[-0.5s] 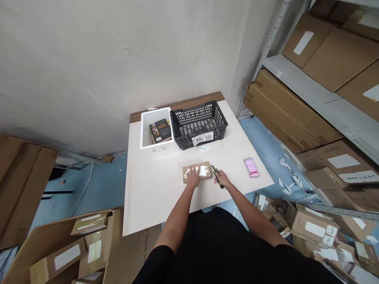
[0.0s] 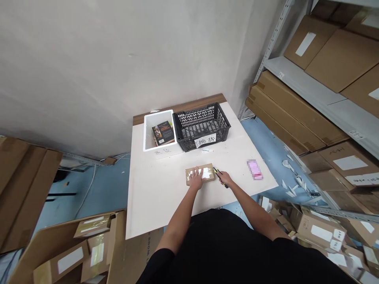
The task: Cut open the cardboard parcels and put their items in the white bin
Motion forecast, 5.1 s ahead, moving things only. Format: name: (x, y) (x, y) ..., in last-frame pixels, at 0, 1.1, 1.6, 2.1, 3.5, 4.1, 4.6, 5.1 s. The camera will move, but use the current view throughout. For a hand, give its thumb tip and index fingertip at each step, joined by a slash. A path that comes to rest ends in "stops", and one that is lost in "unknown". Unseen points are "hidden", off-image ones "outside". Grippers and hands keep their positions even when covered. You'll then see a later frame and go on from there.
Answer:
black and yellow utility knife: (221, 177) (216, 180) (216, 163) (219, 166) (217, 179) (216, 172) (209, 177) (208, 174)
left hand: (204, 177)/(202, 169) (198, 173)/(196, 167) (196, 181)/(198, 170) (204, 182)/(199, 173) (200, 179)/(197, 171) (203, 185)/(195, 176) (194, 181)/(185, 176) (199, 177)/(190, 167)
right hand: (215, 170)/(217, 176) (213, 178)/(218, 181) (209, 166)/(215, 165) (215, 164)/(217, 167) (211, 177)/(216, 178) (213, 166)/(214, 170) (204, 172)/(206, 173) (204, 169)/(204, 171)

